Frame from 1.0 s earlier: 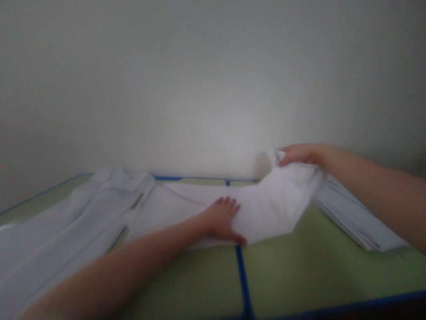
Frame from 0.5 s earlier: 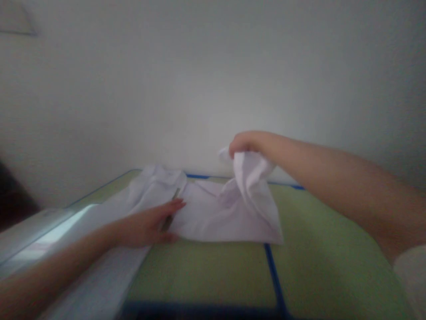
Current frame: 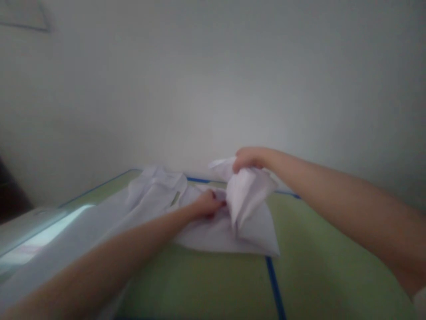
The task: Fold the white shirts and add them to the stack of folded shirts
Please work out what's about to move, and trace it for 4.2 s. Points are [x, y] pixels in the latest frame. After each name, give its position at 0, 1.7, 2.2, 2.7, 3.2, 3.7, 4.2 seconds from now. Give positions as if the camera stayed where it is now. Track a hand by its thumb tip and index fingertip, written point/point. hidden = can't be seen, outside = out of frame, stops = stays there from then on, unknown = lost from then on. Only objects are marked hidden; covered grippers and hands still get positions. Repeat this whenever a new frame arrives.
white collared shirt: [238, 215] [246, 229] [230, 256] [230, 264] [241, 249] [238, 249] [242, 243]
left hand: [227, 204]/[219, 202] [339, 243]/[331, 225] [310, 219]/[315, 212] [314, 208]/[332, 211] [332, 192]/[351, 192] [316, 195]/[330, 195] [290, 165]/[300, 165]
right hand: [236, 175]/[236, 172] [363, 246]/[378, 258] [340, 296]/[337, 278] outside/[352, 285] outside/[361, 267] [372, 303]/[351, 252] [318, 207]/[306, 174]

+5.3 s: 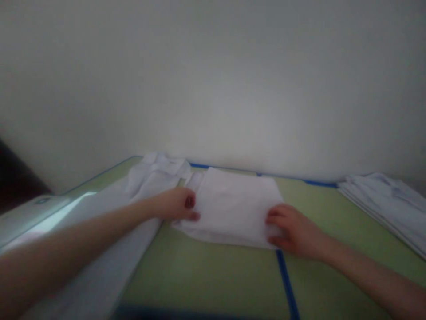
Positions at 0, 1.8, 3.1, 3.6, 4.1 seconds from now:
white collared shirt: [232, 207] [275, 275] [265, 233] [262, 227] [263, 229]
left hand: [198, 216]/[191, 209] outside/[248, 317] unknown
right hand: [272, 239]/[266, 224] outside/[323, 313] [288, 194]/[280, 188] [275, 178]/[276, 179] [284, 190]/[288, 194]

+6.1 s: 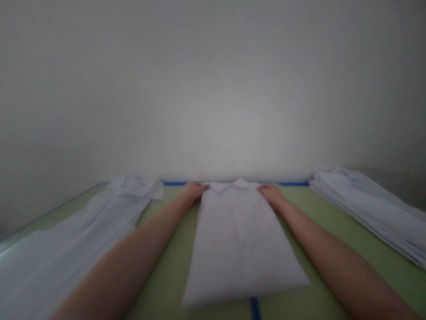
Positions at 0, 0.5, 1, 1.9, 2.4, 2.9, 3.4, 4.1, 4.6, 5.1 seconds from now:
white collared shirt: [238, 238] [239, 238] [236, 238] [234, 243] [236, 244] [234, 242] [240, 235] outside [375, 194] [386, 196]
left hand: [210, 187]/[206, 192] [211, 191]/[207, 194] [212, 197]/[204, 201] unknown
right hand: [258, 191]/[257, 193] [256, 192]/[257, 188] [256, 192]/[257, 190] [262, 206]/[261, 202] [249, 197]/[249, 189] [256, 197]/[264, 199] [269, 189]/[274, 179] outside [371, 155]/[370, 146] [387, 173]/[384, 164]

